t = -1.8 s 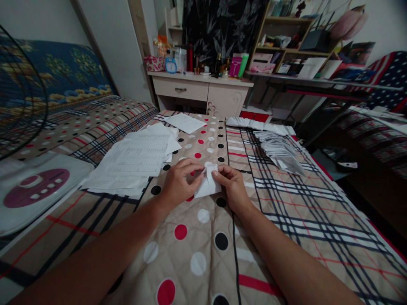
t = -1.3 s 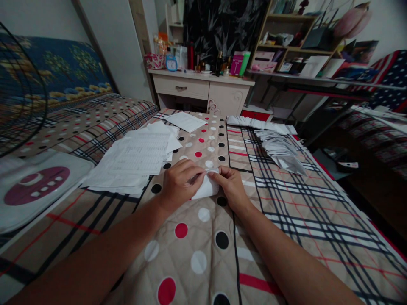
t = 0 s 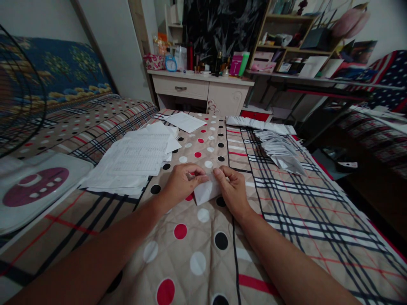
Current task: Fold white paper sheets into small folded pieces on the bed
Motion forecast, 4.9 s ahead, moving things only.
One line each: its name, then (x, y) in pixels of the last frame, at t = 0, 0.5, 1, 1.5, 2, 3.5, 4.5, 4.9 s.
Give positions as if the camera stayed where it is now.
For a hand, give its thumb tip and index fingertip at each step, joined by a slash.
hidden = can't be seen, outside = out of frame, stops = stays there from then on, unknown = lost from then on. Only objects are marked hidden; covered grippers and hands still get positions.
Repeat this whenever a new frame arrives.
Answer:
small folded white paper: (207, 189) (204, 183) (204, 185) (207, 190) (207, 178) (208, 191) (208, 176) (204, 183)
left hand: (208, 176)/(205, 178) (208, 182)/(205, 170) (204, 184)/(199, 172) (210, 181)/(204, 182) (204, 174)/(200, 177) (208, 175)/(198, 188) (199, 170)/(195, 183) (202, 180)/(202, 168)
right hand: (215, 170)/(219, 184) (208, 175)/(208, 178) (207, 182)/(211, 169) (208, 174)/(208, 178) (209, 171)/(213, 175) (210, 172)/(212, 181) (215, 172)/(217, 167) (208, 181)/(207, 176)

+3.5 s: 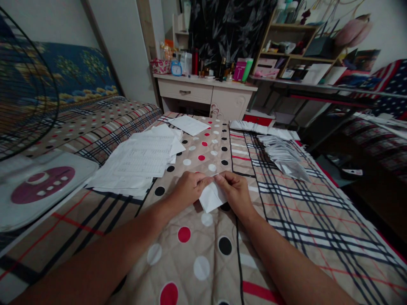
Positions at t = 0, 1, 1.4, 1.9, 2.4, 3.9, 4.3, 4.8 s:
small folded white paper: (212, 195) (212, 180) (207, 186) stops
left hand: (212, 179)/(202, 191) (203, 173)/(198, 186) (206, 183)/(206, 171) (207, 188)/(204, 181) (198, 185)/(205, 189) (195, 186)/(202, 194) (195, 187)/(202, 194) (205, 194)/(201, 190)
right hand: (215, 176)/(216, 185) (219, 176)/(221, 171) (211, 184)/(211, 180) (212, 187)/(212, 185) (218, 189)/(211, 191) (218, 193)/(209, 198) (217, 192)/(211, 200) (215, 198)/(212, 201)

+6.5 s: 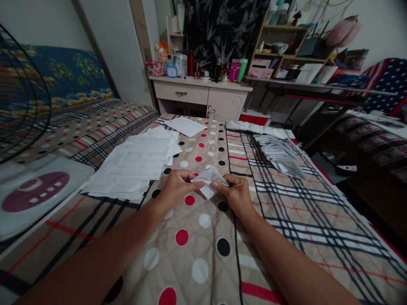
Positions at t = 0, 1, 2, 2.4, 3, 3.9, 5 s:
small folded white paper: (209, 180) (207, 173) (209, 174) (205, 187) (204, 191) (205, 195) (204, 199)
left hand: (207, 184)/(197, 185) (208, 178)/(202, 170) (218, 216)/(222, 229) (201, 173)/(199, 168) (204, 188)/(203, 185) (198, 192)/(205, 190) (194, 193)/(201, 196)
right hand: (212, 183)/(223, 192) (223, 171)/(212, 183) (214, 177)/(219, 172) (211, 182)/(212, 179) (210, 187)/(209, 186) (217, 191)/(207, 189) (212, 192)/(206, 200)

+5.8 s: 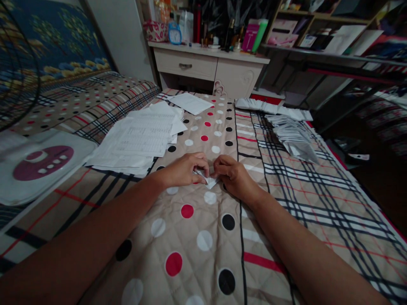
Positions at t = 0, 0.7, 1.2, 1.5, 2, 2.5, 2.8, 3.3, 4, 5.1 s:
small folded white paper: (209, 179) (209, 178) (209, 179) (210, 176) (213, 165) (214, 159) (210, 164) stops
left hand: (208, 182)/(208, 178) (206, 183)/(208, 177) (208, 184)/(209, 179) (208, 185)/(213, 166) (212, 159)/(210, 165) (217, 160)/(214, 158) (218, 160)/(215, 164) (206, 160)/(212, 164) (220, 169)/(216, 166) (219, 164)/(217, 165)
right hand: (221, 174)/(213, 181) (222, 173)/(213, 179) (225, 175)/(213, 180) (218, 174)/(215, 172) (221, 163)/(224, 164) (216, 160)/(219, 160) (217, 164)/(214, 162) (222, 167)/(211, 169) (225, 167)/(215, 167) (223, 170)/(211, 168)

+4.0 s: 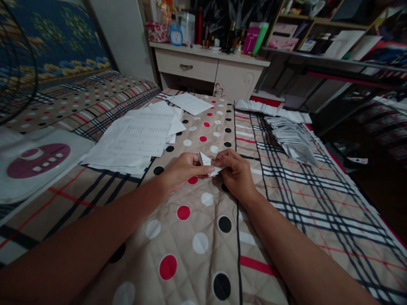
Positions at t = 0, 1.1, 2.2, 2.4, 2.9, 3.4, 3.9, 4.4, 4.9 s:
small folded white paper: (210, 164) (208, 165) (215, 155) (214, 154) (215, 157) (216, 158) (215, 157) (212, 157) (219, 174)
left hand: (217, 170)/(214, 167) (217, 165)/(215, 166) (220, 170)/(213, 171) (215, 164)/(211, 172) (210, 163)/(208, 175) (212, 171)/(208, 176) (211, 164)/(210, 176) (206, 161)/(204, 173) (214, 171)/(207, 181)
right hand: (223, 168)/(212, 168) (221, 171)/(209, 168) (216, 159)/(218, 161) (217, 158)/(217, 162) (214, 160)/(223, 175) (216, 159)/(220, 173) (215, 161)/(219, 175) (214, 164)/(223, 179) (217, 158)/(223, 172)

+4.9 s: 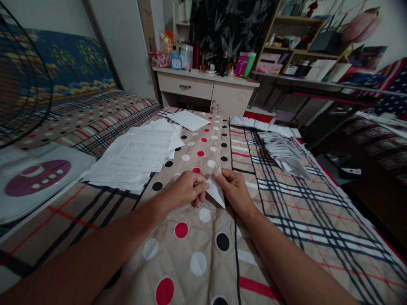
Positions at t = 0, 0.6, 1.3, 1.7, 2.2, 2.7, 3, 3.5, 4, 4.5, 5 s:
small folded white paper: (216, 189) (210, 184) (206, 173) (210, 171) (213, 171) (209, 168) (206, 169) (206, 175) (207, 175) (208, 175) (210, 178)
left hand: (211, 186)/(205, 196) (207, 173)/(203, 183) (213, 185)/(206, 182) (207, 179)/(201, 181) (206, 167)/(198, 176) (212, 178)/(209, 155) (210, 174)/(209, 163) (212, 175)/(211, 170) (212, 177)/(212, 174) stops
right hand: (213, 174)/(220, 187) (220, 168)/(224, 185) (212, 175)/(217, 188) (215, 174)/(219, 183) (222, 173)/(226, 188) (220, 173)/(219, 189) (215, 174)/(215, 196) (210, 180)/(211, 192) (210, 179)/(212, 191) (211, 179)/(211, 192) (215, 179)/(211, 191)

